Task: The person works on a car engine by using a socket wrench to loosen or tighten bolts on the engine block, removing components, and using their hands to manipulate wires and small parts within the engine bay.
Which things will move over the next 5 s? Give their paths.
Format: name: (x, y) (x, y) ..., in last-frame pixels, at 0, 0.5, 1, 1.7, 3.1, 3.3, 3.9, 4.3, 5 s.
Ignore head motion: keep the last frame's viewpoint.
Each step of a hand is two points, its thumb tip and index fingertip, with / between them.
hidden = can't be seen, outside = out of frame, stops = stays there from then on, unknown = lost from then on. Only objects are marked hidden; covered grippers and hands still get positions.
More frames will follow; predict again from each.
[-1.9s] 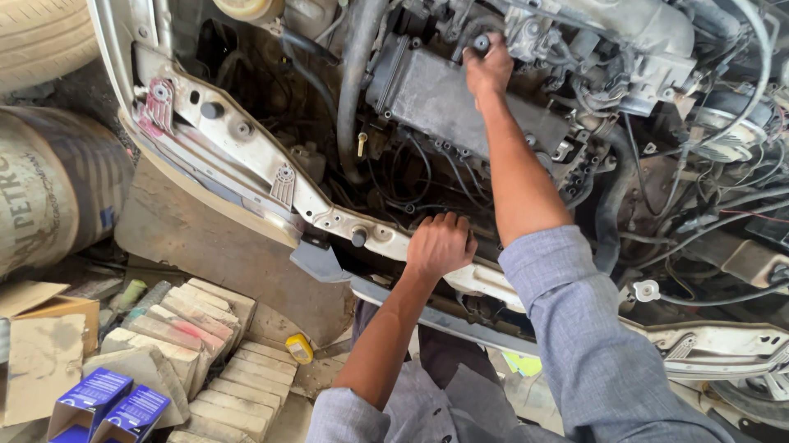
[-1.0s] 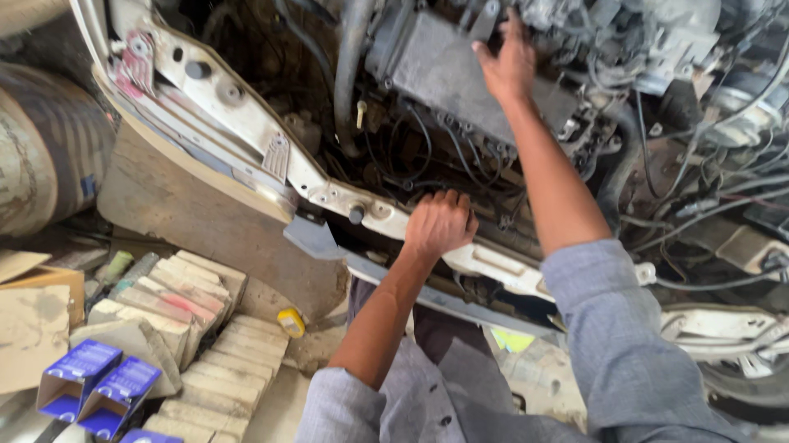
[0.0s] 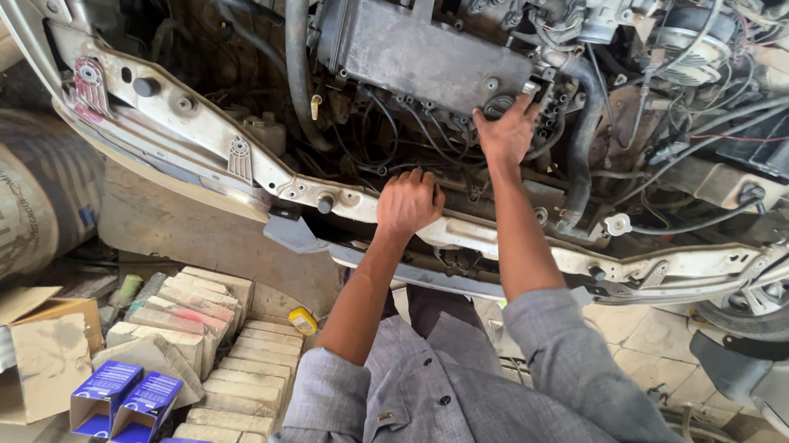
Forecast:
right hand: (475, 111)/(528, 94) (473, 113)/(512, 105) (480, 111)/(504, 115) (480, 106)/(538, 90) (484, 106)/(534, 89) (544, 93)/(551, 101) (531, 97)/(542, 90) (517, 96)/(511, 110) (515, 91)/(508, 101)

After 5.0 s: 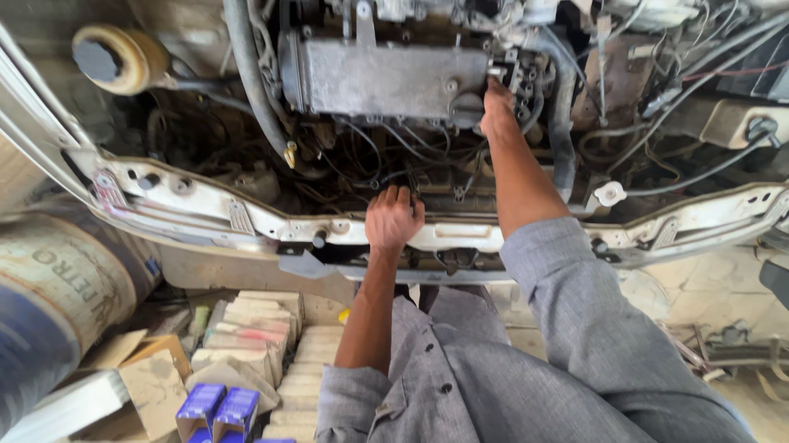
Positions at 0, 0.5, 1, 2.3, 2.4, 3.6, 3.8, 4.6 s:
long black spark plug wire: (375, 151) (375, 151) (375, 151) (375, 151) (375, 151) (375, 151) (375, 151) (355, 156)
left hand: (412, 197)/(405, 201) (411, 184)/(406, 187) (461, 43)/(457, 30) (461, 34)/(441, 28) (457, 37)/(437, 31) (412, 172)/(399, 173) (404, 195)/(398, 198) (399, 203)/(392, 209)
right hand: (492, 72)/(491, 82) (498, 113)/(494, 121) (504, 105)/(511, 103) (507, 111)/(511, 111) (507, 112)/(510, 113) (498, 131)/(494, 129) (488, 126)/(493, 131) (376, 174)/(372, 150)

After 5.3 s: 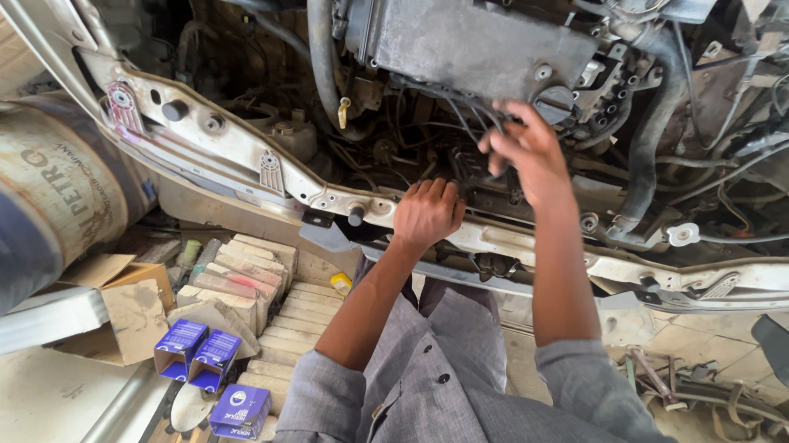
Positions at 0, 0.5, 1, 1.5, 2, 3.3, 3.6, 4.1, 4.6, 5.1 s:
long black spark plug wire: (462, 121) (513, 131) (535, 149) (518, 134) (514, 140) (507, 124) (471, 110) (440, 107) (438, 125) (442, 129)
right hand: (492, 138)/(492, 106) (592, 183)/(596, 166) (632, 74)/(649, 83) (614, 73)/(610, 65) (622, 55)/(621, 56) (594, 18)/(606, 18) (479, 89)/(488, 85) (420, 143)/(422, 121) (436, 147)/(437, 161) (574, 134)/(579, 125)

